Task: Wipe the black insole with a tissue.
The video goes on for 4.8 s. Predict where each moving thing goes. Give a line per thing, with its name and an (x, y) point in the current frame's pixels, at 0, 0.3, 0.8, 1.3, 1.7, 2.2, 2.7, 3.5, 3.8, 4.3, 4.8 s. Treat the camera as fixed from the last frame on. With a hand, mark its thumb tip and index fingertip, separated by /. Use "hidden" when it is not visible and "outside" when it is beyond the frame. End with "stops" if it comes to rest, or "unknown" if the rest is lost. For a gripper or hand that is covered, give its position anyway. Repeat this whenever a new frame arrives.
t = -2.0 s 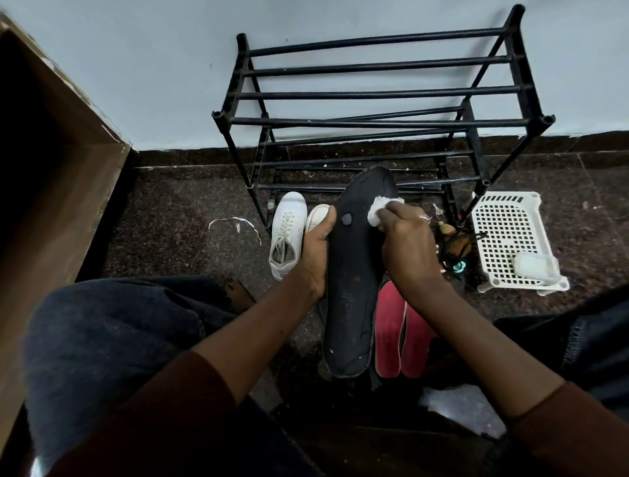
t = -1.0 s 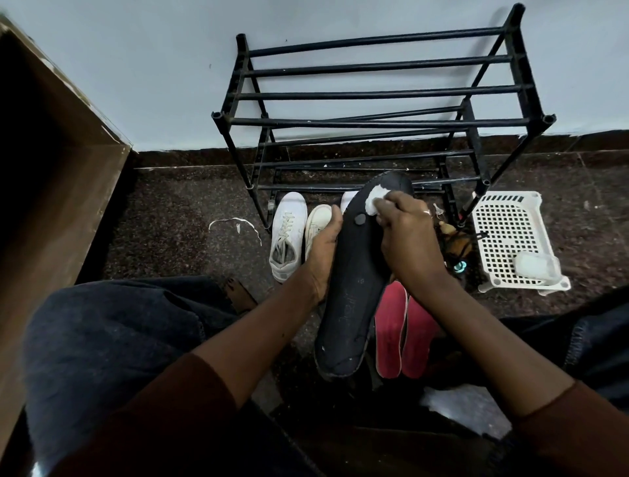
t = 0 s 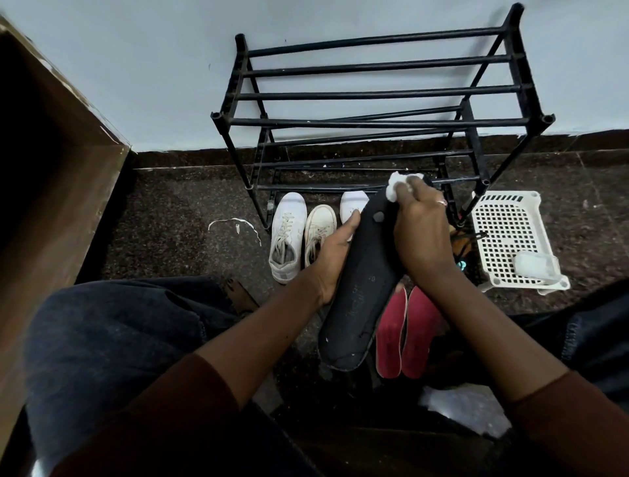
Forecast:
black insole: (368, 271) (365, 270) (354, 252) (368, 271) (353, 261) (353, 254) (351, 241) (355, 242) (361, 244) (360, 247) (364, 250)
crumpled white tissue: (399, 184) (383, 194) (335, 256) (400, 186) (349, 198) (372, 168) (334, 231) (353, 166) (392, 142) (368, 155) (371, 151)
left hand: (360, 214)/(402, 239) (353, 215)/(397, 236) (336, 212)/(366, 228) (366, 216)/(396, 242) (346, 210)/(378, 227) (345, 200)/(378, 219) (327, 197)/(360, 209) (343, 191)/(381, 206) (350, 193)/(391, 210) (354, 198)/(389, 209) (351, 196)/(393, 213)
right hand: (401, 206)/(399, 192) (396, 216)/(384, 203) (346, 283)/(330, 269) (403, 200)/(398, 195) (353, 212)/(354, 222) (377, 180)/(368, 173) (339, 248)/(328, 240) (360, 181)/(354, 173) (402, 158)/(392, 155) (372, 176)/(364, 156) (379, 161)/(369, 152)

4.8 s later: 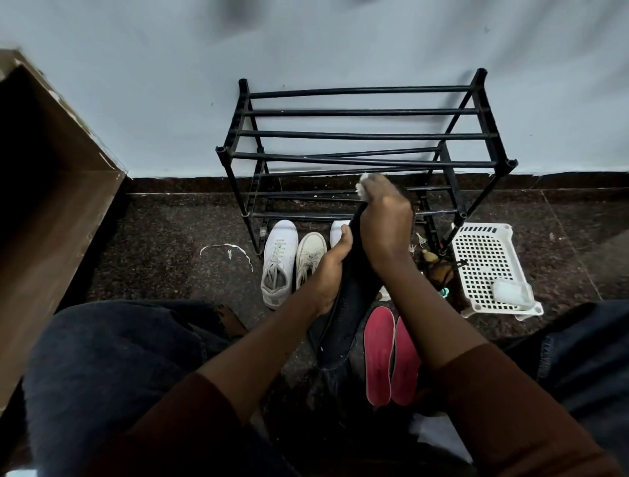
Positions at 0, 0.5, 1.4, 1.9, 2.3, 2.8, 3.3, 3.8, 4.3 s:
black insole: (358, 275) (357, 272) (351, 266) (349, 268) (348, 264) (346, 259) (345, 261) (345, 258) (340, 252)
crumpled white tissue: (363, 186) (382, 189) (369, 188) (335, 206) (359, 202) (370, 208) (341, 223) (317, 233) (320, 235)
left hand: (346, 225)/(383, 242) (338, 221)/(382, 235) (329, 220)/(377, 233) (328, 225)/(363, 231) (325, 222)/(364, 228) (320, 220)/(359, 229) (315, 219)/(357, 230) (305, 218)/(359, 239) (304, 215)/(346, 225)
right hand: (370, 195)/(361, 187) (394, 196)/(382, 202) (380, 198)/(371, 197) (340, 216)/(335, 213) (371, 210)/(363, 213) (386, 217)/(378, 212) (350, 232)/(342, 226) (318, 241)/(309, 238) (331, 241)/(322, 239)

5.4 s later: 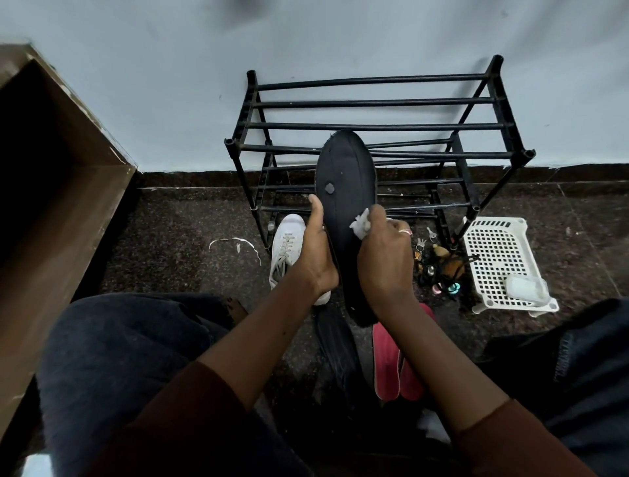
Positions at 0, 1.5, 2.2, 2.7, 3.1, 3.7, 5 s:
black insole: (348, 226) (344, 205) (359, 214) (337, 213) (344, 216) (353, 212) (340, 226)
crumpled white tissue: (361, 224) (346, 240) (339, 225) (331, 275) (330, 262) (351, 225) (321, 269)
left hand: (314, 197)/(365, 211) (314, 199)/(376, 208) (336, 201)/(374, 216) (306, 202)/(360, 210) (316, 201)/(369, 214) (323, 203)/(375, 219) (314, 200)/(361, 215)
right hand: (376, 231)/(369, 218) (360, 248)/(358, 230) (350, 233)/(339, 229) (343, 280)/(336, 290) (343, 273)/(335, 278) (365, 240)/(359, 241) (334, 271)/(323, 270)

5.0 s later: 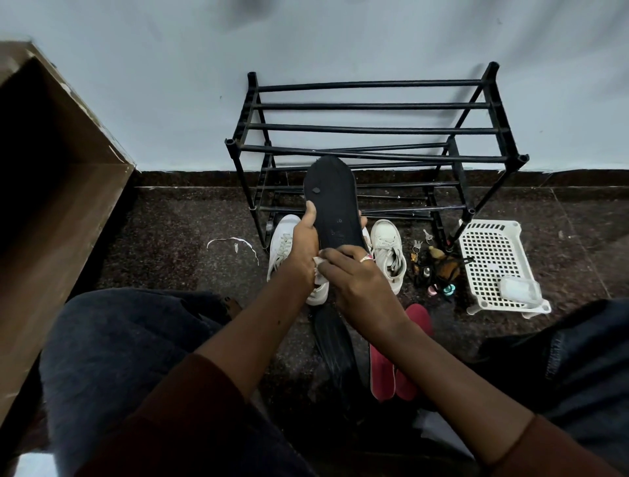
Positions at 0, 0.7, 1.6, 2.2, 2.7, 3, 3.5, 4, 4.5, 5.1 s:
black insole: (338, 226) (340, 211) (349, 211) (345, 228) (361, 233) (361, 235) (366, 238) (366, 238) (372, 241) (359, 241)
crumpled white tissue: (319, 268) (364, 216) (367, 215) (324, 291) (336, 220) (307, 265) (359, 185) (349, 209) (388, 179) (364, 199)
left hand: (313, 200)/(360, 216) (346, 222)/(356, 219) (350, 226)/(358, 219) (314, 197)/(372, 216) (342, 230)/(359, 227) (312, 256)/(323, 239) (353, 213)/(383, 223) (337, 205)/(382, 221) (361, 220)/(395, 236) (340, 210)/(378, 225)
right hand: (333, 269)/(322, 269) (378, 222)/(364, 214) (382, 218)/(368, 209) (343, 288)/(327, 288) (354, 226)/(338, 227) (329, 277)/(313, 269) (377, 195)/(363, 191) (365, 216)/(356, 216) (403, 189)/(390, 187) (382, 215)/(374, 213)

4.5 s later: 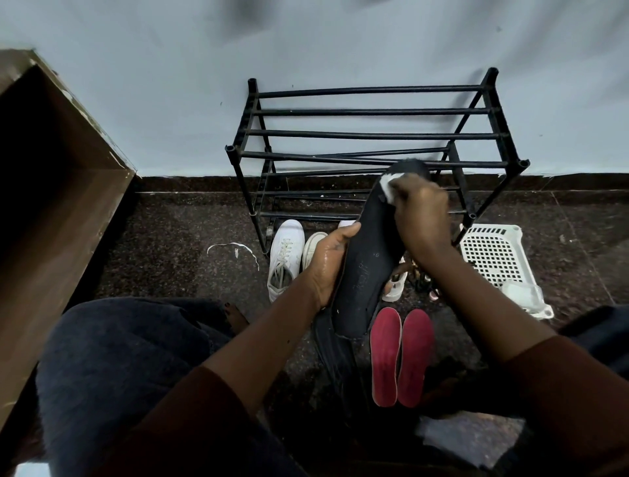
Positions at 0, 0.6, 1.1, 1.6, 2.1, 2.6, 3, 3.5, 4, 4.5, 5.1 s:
black insole: (374, 248) (361, 248) (359, 247) (363, 246) (362, 243) (344, 230) (358, 235) (324, 237) (290, 304) (277, 346) (285, 349)
crumpled white tissue: (389, 185) (366, 205) (349, 193) (364, 178) (358, 185) (323, 261) (346, 184) (334, 306) (310, 338) (300, 382) (329, 375)
left hand: (362, 227)/(396, 243) (341, 216)/(379, 232) (344, 217)/(379, 234) (346, 215)/(384, 235) (345, 217)/(380, 231) (312, 210)/(359, 223) (332, 210)/(368, 220) (282, 220)/(331, 218) (291, 302)/(291, 307) (283, 373)/(278, 367) (287, 378)/(278, 374)
right hand: (404, 195)/(391, 194) (384, 221)/(375, 219) (363, 208)/(359, 205) (378, 197)/(371, 192) (373, 202)/(364, 192) (342, 269)/(329, 265) (367, 200)/(353, 195) (355, 316)/(336, 311) (319, 341)/(309, 336) (294, 375)/(300, 377) (323, 375)/(325, 374)

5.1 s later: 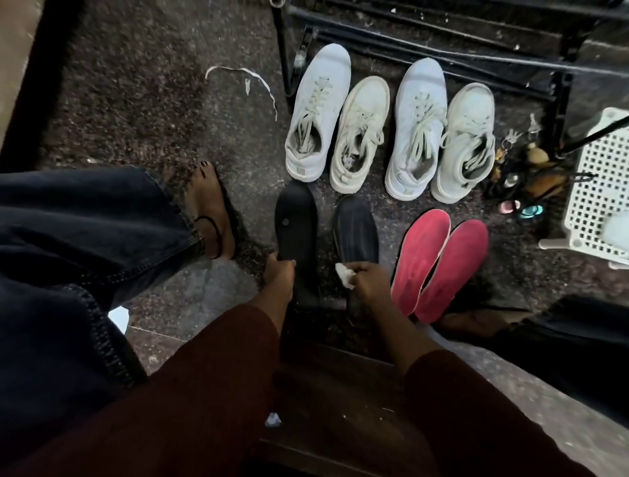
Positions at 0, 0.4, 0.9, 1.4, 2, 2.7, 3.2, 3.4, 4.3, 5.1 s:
crumpled white tissue: (345, 275) (371, 286) (377, 291) (403, 276) (397, 257) (382, 280) (483, 128) (433, 226) outside outside
black insole with white streaks: (357, 251) (357, 255) (360, 270) (408, 266) (468, 193) (447, 195) (581, 29) outside hidden hidden
left hand: (294, 263)/(284, 255) (330, 264)/(330, 257) (351, 273)/(350, 275) (377, 243)/(423, 272) (399, 204)/(447, 205) (413, 197)/(449, 192) (444, 82)/(520, 101) outside/(553, 15) outside outside
right hand: (338, 274)/(339, 272) (372, 286)/(370, 281) (382, 303)/(377, 298) (414, 286)/(405, 277) (419, 277)/(391, 250) (382, 307)/(369, 291) (511, 144)/(488, 121) (434, 221)/(480, 117) outside outside

